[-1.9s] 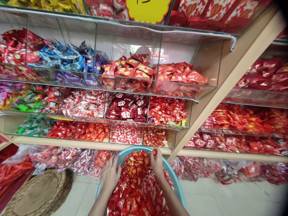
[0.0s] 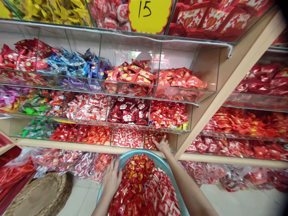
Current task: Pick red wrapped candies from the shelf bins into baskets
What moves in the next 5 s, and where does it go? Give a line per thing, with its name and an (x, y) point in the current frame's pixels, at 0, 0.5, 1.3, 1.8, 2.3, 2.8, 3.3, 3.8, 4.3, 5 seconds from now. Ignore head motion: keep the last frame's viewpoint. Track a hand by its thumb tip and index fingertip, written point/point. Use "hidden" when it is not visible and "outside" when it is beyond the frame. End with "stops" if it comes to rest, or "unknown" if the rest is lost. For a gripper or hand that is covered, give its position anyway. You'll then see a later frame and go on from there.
handful of red and gold wrapped candies: hidden hidden hidden hidden (163, 141) (163, 139) (160, 140) (143, 178) (142, 180) (143, 181)

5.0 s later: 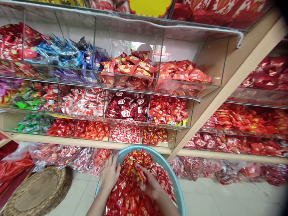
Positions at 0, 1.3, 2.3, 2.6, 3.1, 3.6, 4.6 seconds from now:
right hand: (140, 168)/(137, 164) (145, 171)/(147, 164) (139, 160)/(138, 155) (144, 151)/(145, 147) (149, 152)/(148, 151) (143, 152)/(141, 151) (145, 150)/(142, 148)

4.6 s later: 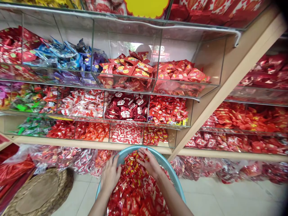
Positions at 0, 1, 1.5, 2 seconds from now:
right hand: (145, 150)/(142, 148) (145, 157)/(144, 157) (149, 151)/(149, 152) (151, 154)/(148, 153)

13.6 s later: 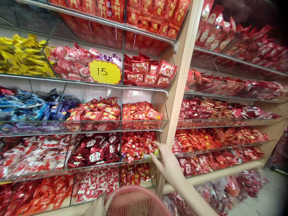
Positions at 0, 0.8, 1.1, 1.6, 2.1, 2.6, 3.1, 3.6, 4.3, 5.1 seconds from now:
pink plastic basket: (134, 205) (137, 212) outside outside outside outside outside outside outside (136, 214)
left hand: (111, 196)/(106, 194) (113, 197)/(108, 196) (115, 196)/(110, 199) (116, 197)/(110, 200) (116, 196)/(110, 199) (117, 195)/(110, 199) (116, 197)/(111, 199) (117, 196)/(111, 199) (116, 196)/(110, 198) (128, 187)/(122, 190)
right hand: (154, 155)/(154, 143) (138, 140)/(146, 131) (139, 141)/(145, 131) (123, 152)/(127, 135) (129, 154)/(125, 137) (129, 148)/(124, 135) (131, 142)/(126, 134) (131, 141)/(127, 132) stops

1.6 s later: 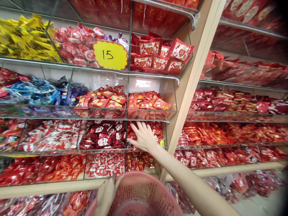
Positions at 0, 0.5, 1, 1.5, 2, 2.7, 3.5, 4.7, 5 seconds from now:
pink plastic basket: (136, 199) (136, 203) (136, 208) (135, 201) (134, 197) (135, 194) (138, 192) (143, 197) (147, 215)
small bunch of red wrapped candies: hidden hidden hidden hidden hidden hidden hidden (160, 155) (148, 193)
left hand: (121, 177)/(116, 179) (121, 176)/(116, 178) (122, 176)/(116, 178) (121, 177)/(116, 178) (121, 176)/(116, 178) (121, 176)/(116, 177) (132, 170)/(127, 172) (141, 169)/(134, 170) (142, 171)/(135, 171)
right hand: (128, 139)/(132, 124) (133, 142)/(130, 126) (134, 136)/(129, 124) (135, 131)/(131, 123) (135, 130)/(132, 121) (136, 129)/(132, 121) (137, 130)/(134, 122) (157, 157)/(159, 144) (147, 185)/(146, 187)

